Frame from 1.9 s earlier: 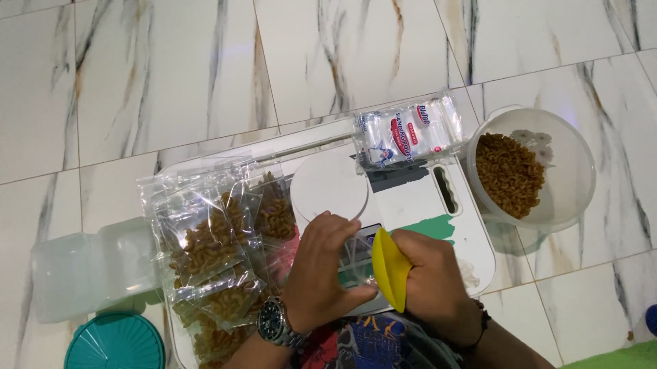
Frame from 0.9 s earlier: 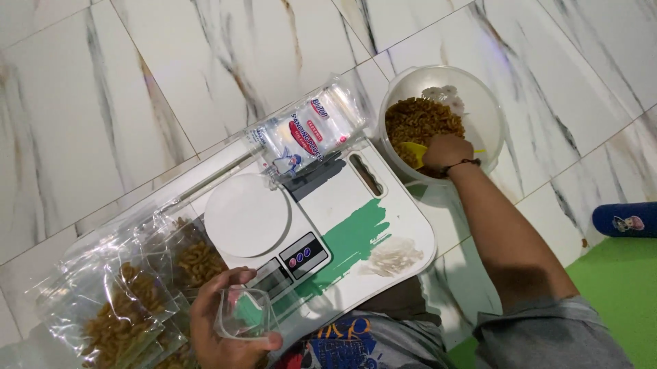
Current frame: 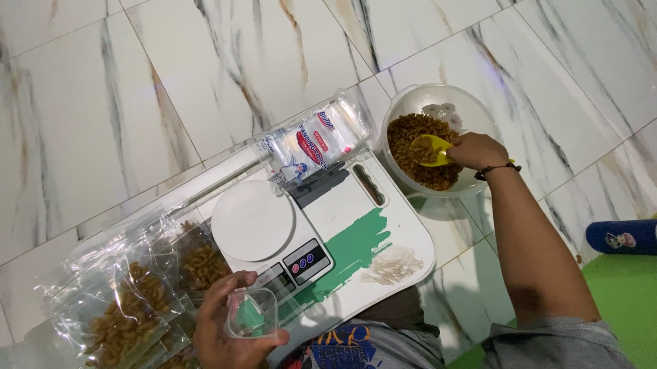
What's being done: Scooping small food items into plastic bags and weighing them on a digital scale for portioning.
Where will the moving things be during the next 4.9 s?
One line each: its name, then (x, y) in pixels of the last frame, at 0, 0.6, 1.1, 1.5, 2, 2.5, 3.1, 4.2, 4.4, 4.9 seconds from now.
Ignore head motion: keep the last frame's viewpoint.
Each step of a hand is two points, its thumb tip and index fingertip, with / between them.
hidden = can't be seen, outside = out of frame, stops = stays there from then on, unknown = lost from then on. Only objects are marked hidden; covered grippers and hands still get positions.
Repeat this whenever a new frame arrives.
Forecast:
yellow plastic scoop: (435, 151) (381, 186) (294, 242) (237, 268) (232, 253) (240, 312) (322, 207) (393, 191) (389, 192) (347, 215)
small clear zip bag: (253, 313) (298, 273) (286, 264) (252, 267) (239, 268) (237, 254) (267, 243) (248, 240) stops
left hand: (287, 334)/(234, 281) (324, 283)/(277, 242) (312, 271)/(245, 239) (285, 264)/(203, 249) (278, 263)/(185, 251) (250, 257)/(191, 243) (290, 258)/(245, 210) outside outside outside/(196, 368)
right hand: (455, 156)/(453, 154) (407, 172)/(411, 184) (319, 234)/(329, 228) (282, 265)/(281, 259) (277, 251)/(271, 227) (271, 291)/(243, 277) (309, 226)/(315, 233) (378, 215)/(381, 213) (372, 216)/(378, 215) (334, 231)/(347, 250)

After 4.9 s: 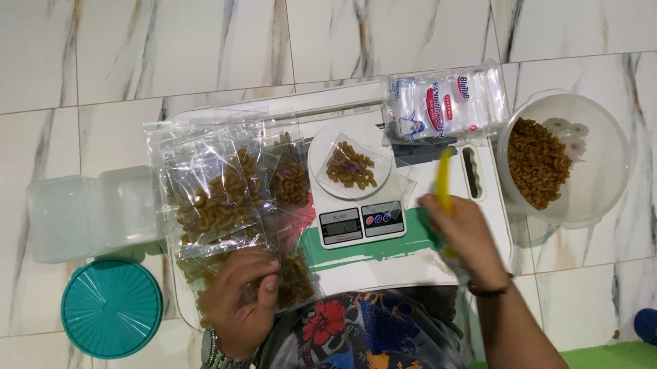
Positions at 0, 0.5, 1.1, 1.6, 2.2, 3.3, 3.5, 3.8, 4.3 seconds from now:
yellow plastic scoop: (443, 189) (412, 214) (433, 229) (384, 217) (379, 216) (379, 216) (379, 216) (384, 216) (415, 209)
small clear zip bag: (357, 171) (351, 220) (373, 246) (346, 211) (347, 218) (347, 218) (347, 220) (341, 226) (354, 202)
left hand: (278, 273)/(275, 267) (372, 288)/(344, 210) (401, 274)/(376, 201) (346, 229)/(356, 173) (344, 232)/(353, 184) (345, 231)/(360, 184) (345, 231)/(360, 185) (359, 255)/(369, 179) (364, 239)/(373, 147)
right hand: (424, 199)/(426, 222) (410, 243)/(398, 236) (407, 253)/(407, 250) (403, 228)/(406, 205) (397, 225)/(400, 210) (402, 223)/(402, 215) (401, 224)/(404, 211) (405, 222)/(404, 213) (435, 220)/(438, 214)

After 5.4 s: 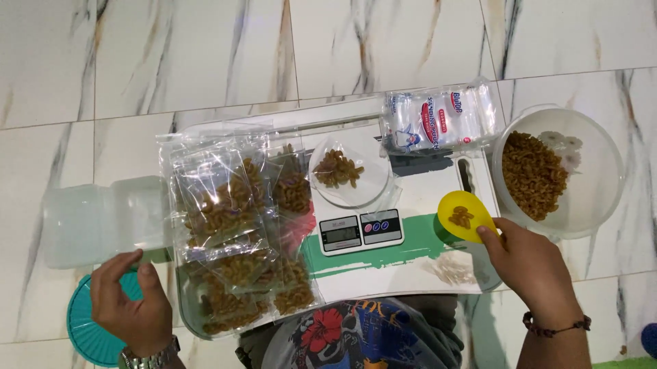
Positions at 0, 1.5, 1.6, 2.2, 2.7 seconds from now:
yellow plastic scoop: (468, 217) (395, 224) (396, 235) (404, 229) (420, 236)
small clear zip bag: (347, 174) (351, 176) (354, 182) (344, 249) (345, 243)
left hand: (147, 262)/(136, 255) (219, 268)/(209, 259) (234, 269)/(225, 260) (338, 244)/(336, 236) (319, 239)/(338, 233)
right hand: (487, 233)/(493, 231) (401, 202)/(393, 185) (399, 206)/(393, 193) (355, 238)/(354, 234) (358, 233)/(369, 240)

